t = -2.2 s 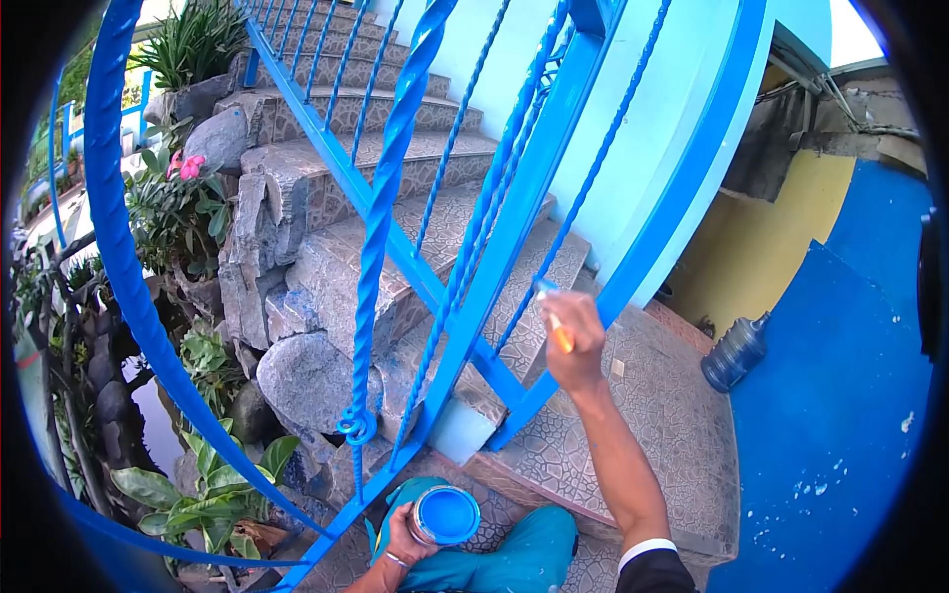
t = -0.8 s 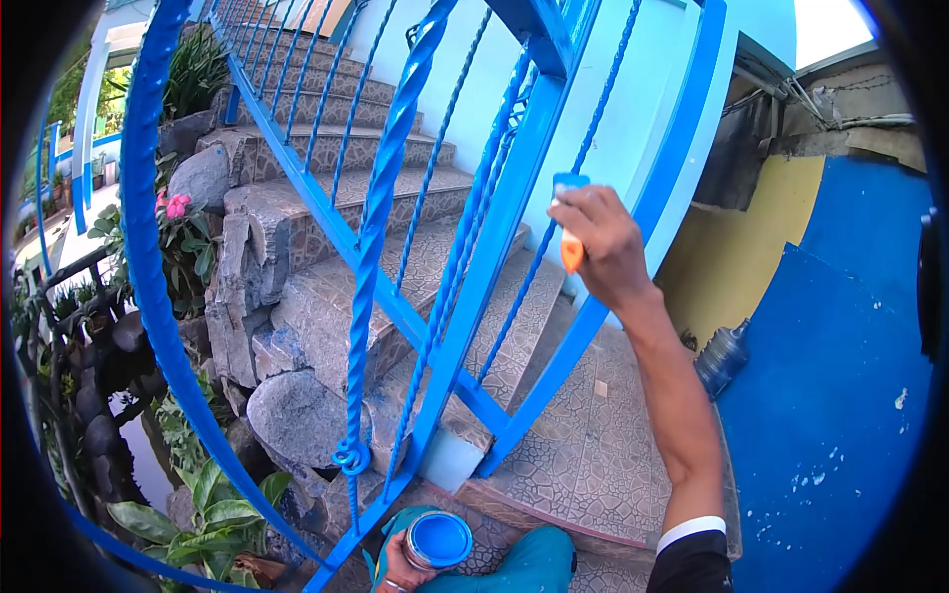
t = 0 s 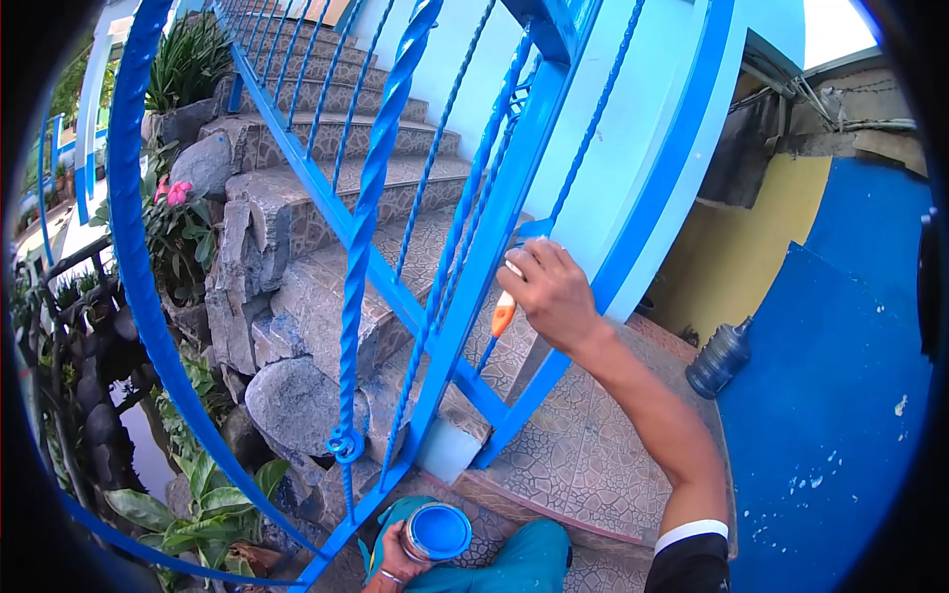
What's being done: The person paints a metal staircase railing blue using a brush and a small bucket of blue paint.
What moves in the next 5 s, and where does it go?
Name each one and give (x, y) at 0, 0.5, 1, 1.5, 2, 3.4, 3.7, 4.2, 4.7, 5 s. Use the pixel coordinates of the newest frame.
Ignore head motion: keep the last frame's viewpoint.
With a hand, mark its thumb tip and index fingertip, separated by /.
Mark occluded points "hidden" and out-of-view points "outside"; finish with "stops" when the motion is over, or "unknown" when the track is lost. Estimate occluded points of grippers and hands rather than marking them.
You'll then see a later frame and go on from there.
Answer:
paintbrush with orange-tipped handle: (516, 277) (502, 320) (482, 358) (480, 351) (479, 388) (469, 414) (470, 415) (511, 387) (509, 405) (508, 384)
right hand: (514, 285)/(518, 282) (500, 327)/(502, 322) (483, 365)/(485, 361) (479, 358)/(481, 352) (480, 394)/(478, 388) (469, 419)/(465, 414) (472, 424)/(464, 416) (503, 384)/(509, 377) (501, 401)/(508, 396) (498, 375)/(505, 377)

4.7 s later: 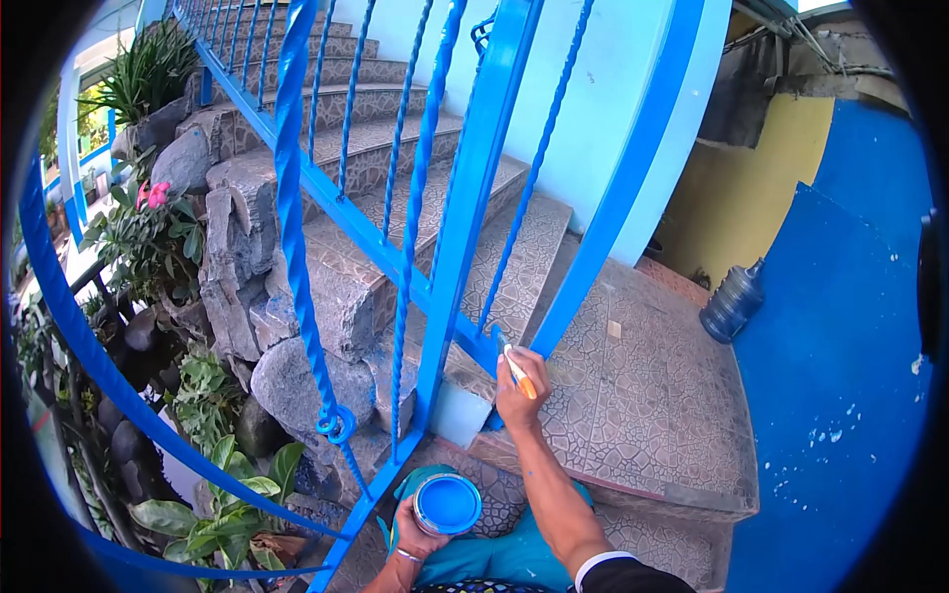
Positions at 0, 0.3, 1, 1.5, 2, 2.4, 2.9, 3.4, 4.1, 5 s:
paintbrush with orange-tipped handle: (513, 363) (510, 340) (494, 347) (486, 345) (474, 325) (474, 324) (492, 361) (490, 362) (487, 362) (499, 377)
right hand: (504, 359)/(511, 353) (499, 331)/(507, 332) (486, 350)/(490, 347) (478, 348)/(482, 345) (469, 324)/(473, 318) (473, 325)/(473, 319) (485, 365)/(488, 358) (482, 360)/(485, 358) (475, 360)/(482, 356) (491, 374)/(497, 370)

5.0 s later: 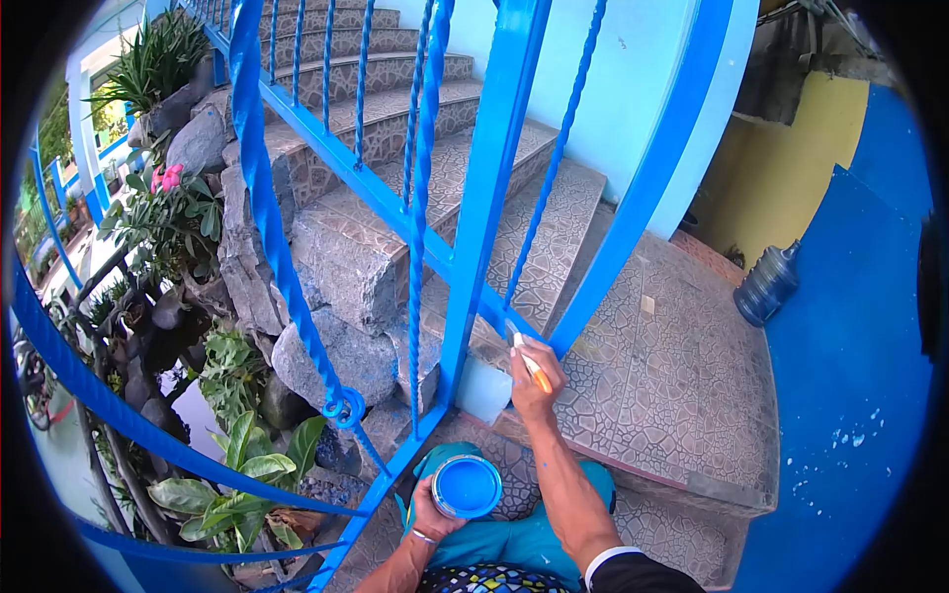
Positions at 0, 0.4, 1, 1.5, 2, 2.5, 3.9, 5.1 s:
paintbrush with orange-tipped handle: (525, 356) (511, 343) (513, 347) (567, 397) (505, 361) (519, 431) (577, 477) (615, 489)
left hand: (433, 478)/(462, 468) (433, 477)/(462, 467) (433, 475)/(463, 465) (432, 476)/(463, 464) (432, 477)/(460, 467) (430, 476)/(461, 467) (436, 478)/(460, 472) (445, 474)/(485, 470)
right hand: (516, 352)/(523, 348) (503, 343)/(509, 340) (502, 348)/(510, 343) (557, 398)/(564, 392) (504, 386)/(510, 384) (531, 442)/(523, 435) (580, 464)/(583, 468) (627, 482)/(620, 480)

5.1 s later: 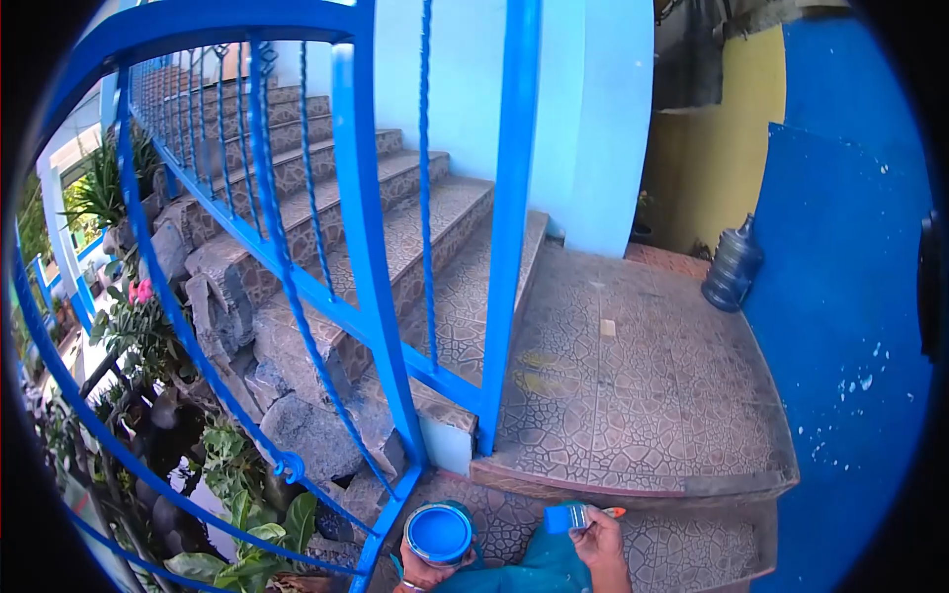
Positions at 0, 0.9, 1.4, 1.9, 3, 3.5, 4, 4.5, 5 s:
paintbrush with orange-tipped handle: (583, 516) (851, 443) (860, 286) (811, 132) (654, 10) outside outside outside outside
small can of blue paint: (439, 535) (680, 303) (750, 143) (702, 42) outside outside outside outside outside
left hand: (411, 524)/(446, 516) (586, 273)/(707, 259) (663, 120)/(723, 122) (644, 22)/(679, 41) outside outside outside outside outside
right hand: (594, 508)/(587, 507) (856, 431)/(852, 436) (857, 279)/(857, 275) (806, 125)/(813, 132) (653, 5)/(649, 11) outside outside outside outside

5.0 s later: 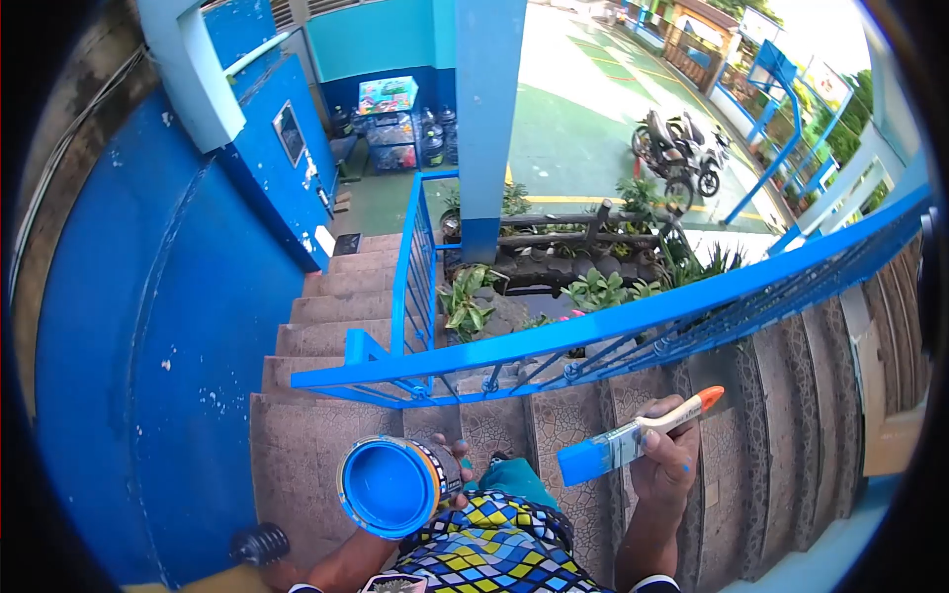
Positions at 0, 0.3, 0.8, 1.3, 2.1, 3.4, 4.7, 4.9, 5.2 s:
paintbrush with orange-tipped handle: (638, 436) (477, 376) (221, 310) (240, 301) (251, 252) (424, 350) (417, 353) stops
small can of blue paint: (397, 485) (376, 466) (324, 408) (314, 373) (318, 376) (243, 380) (250, 391) (250, 390) (250, 408)
left hand: (383, 449)/(437, 436) (357, 437)/(397, 417) (307, 400)/(344, 361) (278, 381)/(294, 328) (279, 383)/(305, 341) (238, 376)/(246, 351) (247, 385)/(253, 366) (247, 386)/(254, 364) (246, 402)/(254, 377)
right hand: (650, 438)/(656, 411) (464, 418)/(477, 345) (230, 362)/(212, 325) (254, 325)/(233, 309) (247, 275)/(259, 263) (418, 349)/(421, 348) (413, 349)/(422, 351) (406, 358)/(415, 361) (406, 352)/(409, 356)

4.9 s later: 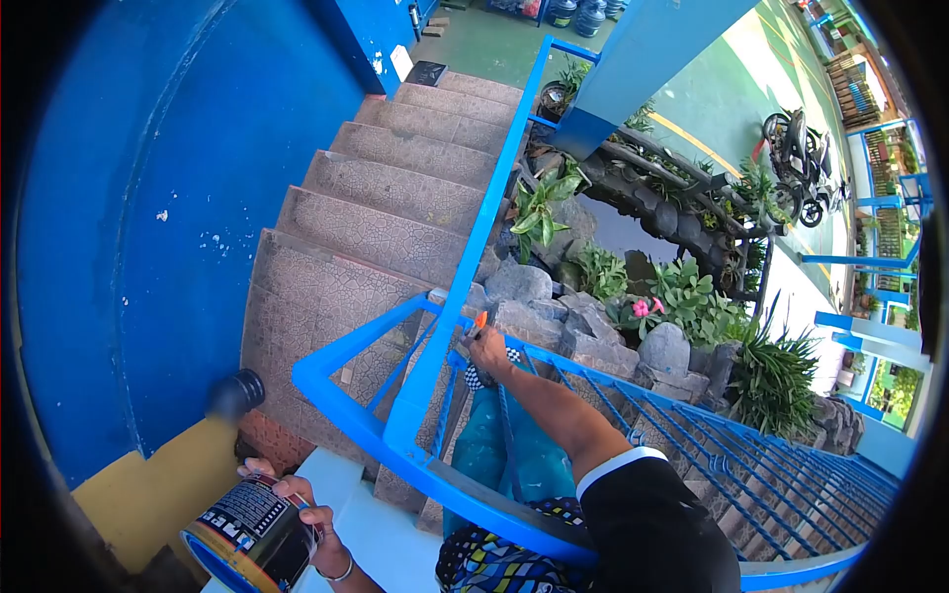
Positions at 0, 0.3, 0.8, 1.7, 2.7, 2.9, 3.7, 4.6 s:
paintbrush with orange-tipped handle: (470, 338) (474, 357) (476, 339) (474, 353) (470, 358) (484, 366) (499, 382) (489, 353)
right hand: (461, 337)/(470, 340) (467, 358)/(468, 358) (469, 338)/(472, 337) (465, 357)/(468, 353) (466, 367)/(463, 358) (479, 373)/(475, 367) (497, 382)/(490, 372) (479, 360)/(475, 352)

